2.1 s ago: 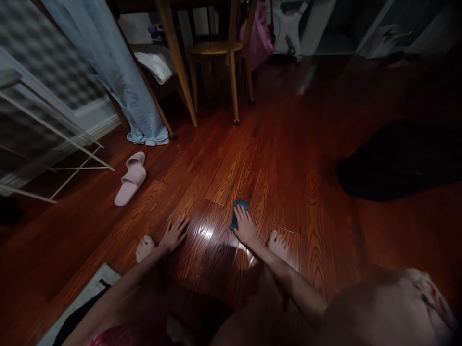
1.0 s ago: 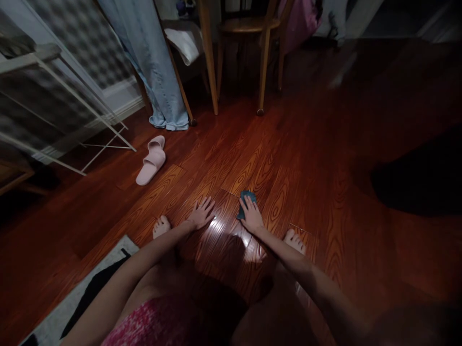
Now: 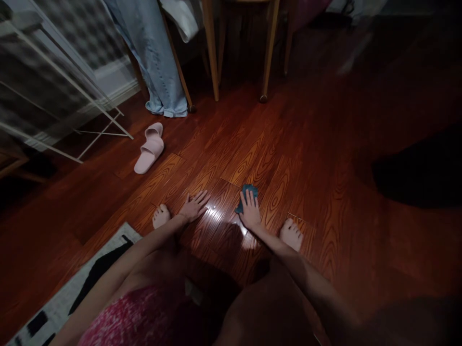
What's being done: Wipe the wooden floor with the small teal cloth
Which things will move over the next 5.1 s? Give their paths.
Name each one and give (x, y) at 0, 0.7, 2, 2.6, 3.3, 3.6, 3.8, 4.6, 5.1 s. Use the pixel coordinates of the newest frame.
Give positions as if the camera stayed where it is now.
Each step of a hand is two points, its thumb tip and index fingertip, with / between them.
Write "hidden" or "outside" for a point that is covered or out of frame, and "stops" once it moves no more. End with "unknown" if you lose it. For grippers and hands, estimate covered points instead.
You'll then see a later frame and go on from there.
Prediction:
small teal cloth: (248, 197) (239, 206) (256, 200) (246, 200) (228, 208) (248, 195) (229, 214) stops
right hand: (239, 212)/(241, 192) (236, 224)/(231, 203) (250, 215)/(247, 197) (244, 216)/(239, 198) (230, 227)/(219, 208) (239, 209)/(240, 191) (232, 235)/(220, 216) (232, 228)/(220, 213) (234, 234)/(220, 218)

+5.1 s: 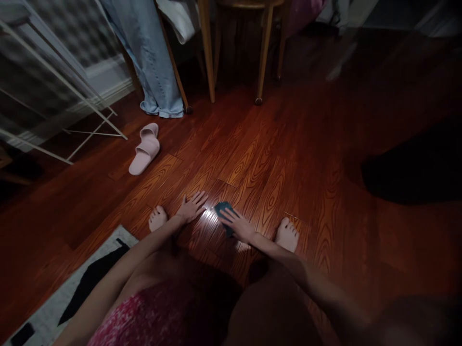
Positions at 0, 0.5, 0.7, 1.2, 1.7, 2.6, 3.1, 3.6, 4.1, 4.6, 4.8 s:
small teal cloth: (225, 214) (221, 220) (241, 202) (225, 211) (216, 226) (253, 189) (324, 205) (241, 192) (279, 184) (317, 202) (286, 190)
right hand: (232, 234)/(217, 218) (229, 241)/(213, 227) (237, 219)/(231, 200) (232, 230)/(218, 215) (229, 246)/(211, 235) (252, 203)/(245, 188) (307, 202)/(322, 197) (235, 208)/(232, 190) (269, 193)/(271, 180) (299, 200)/(313, 193) (272, 197)/(280, 184)

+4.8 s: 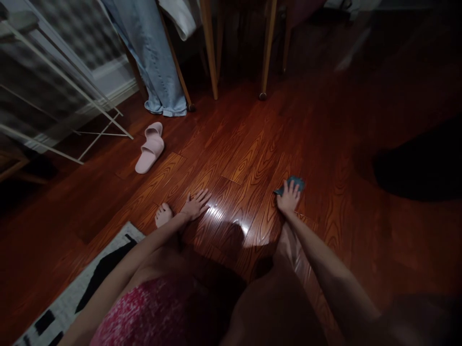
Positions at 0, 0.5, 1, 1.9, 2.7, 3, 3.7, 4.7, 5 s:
small teal cloth: (292, 186) (238, 195) (255, 192) (239, 203) (228, 213) (252, 193) (241, 202) (223, 224) (234, 207)
right hand: (277, 194)/(285, 181) (240, 212)/(231, 196) (248, 206)/(247, 189) (238, 221)/(230, 202) (236, 233)/(220, 217) (247, 209)/(243, 190) (241, 221)/(232, 202) (236, 245)/(218, 234) (239, 226)/(226, 210)

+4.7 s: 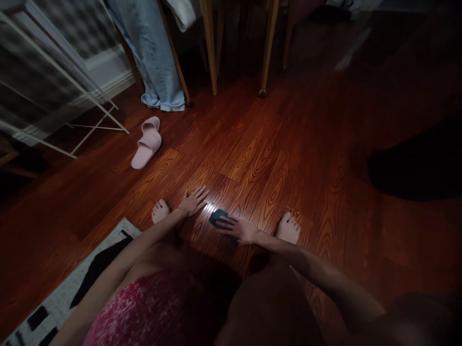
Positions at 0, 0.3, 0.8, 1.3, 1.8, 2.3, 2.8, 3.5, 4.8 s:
small teal cloth: (220, 221) (232, 204) (225, 212) (244, 200) (245, 197) (248, 195) (240, 198) (234, 196) (220, 215)
right hand: (233, 241)/(216, 231) (237, 223)/(224, 206) (236, 233)/(218, 219) (244, 219)/(235, 200) (245, 216)/(237, 196) (245, 213)/(240, 193) (243, 215)/(233, 198) (237, 212)/(226, 197) (228, 235)/(211, 220)

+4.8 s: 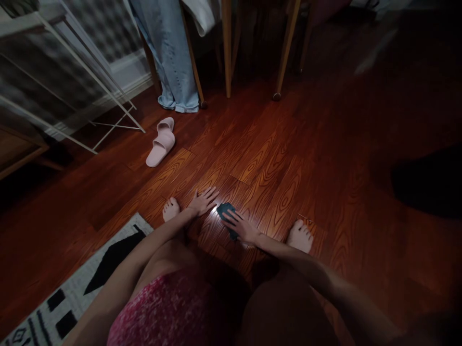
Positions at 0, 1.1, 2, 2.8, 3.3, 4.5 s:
small teal cloth: (228, 217) (230, 210) (209, 196) (219, 200) (200, 188) (216, 193)
left hand: (216, 203)/(220, 193) (228, 210)/(232, 196) (218, 213)/(216, 198) (217, 219)/(223, 204) (204, 203)/(208, 187) (211, 203)/(224, 196)
right hand: (235, 238)/(219, 222) (232, 211)/(234, 195) (242, 209)/(240, 196) stops

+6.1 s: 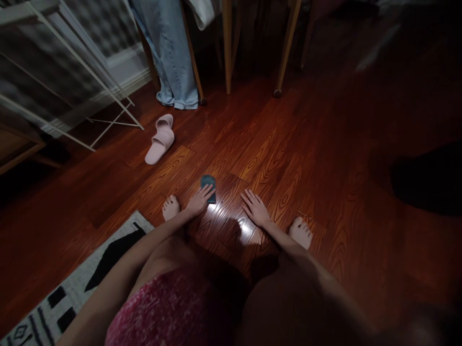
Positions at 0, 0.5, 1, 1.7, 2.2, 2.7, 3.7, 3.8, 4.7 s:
small teal cloth: (209, 188) (225, 203) (208, 189) (225, 201) (228, 204) (230, 205) (244, 196) (246, 196) (231, 214)
left hand: (205, 201)/(215, 191) (215, 213)/(229, 210) (208, 202)/(215, 190) (215, 205)/(223, 196) (211, 202)/(216, 192) stops
right hand: (243, 206)/(240, 194) (243, 206)/(240, 194) (243, 206)/(240, 195) (232, 219)/(226, 204) (235, 217)/(230, 210) (232, 223)/(224, 204) (241, 211)/(236, 193) (242, 210)/(238, 193) (236, 234)/(222, 219)

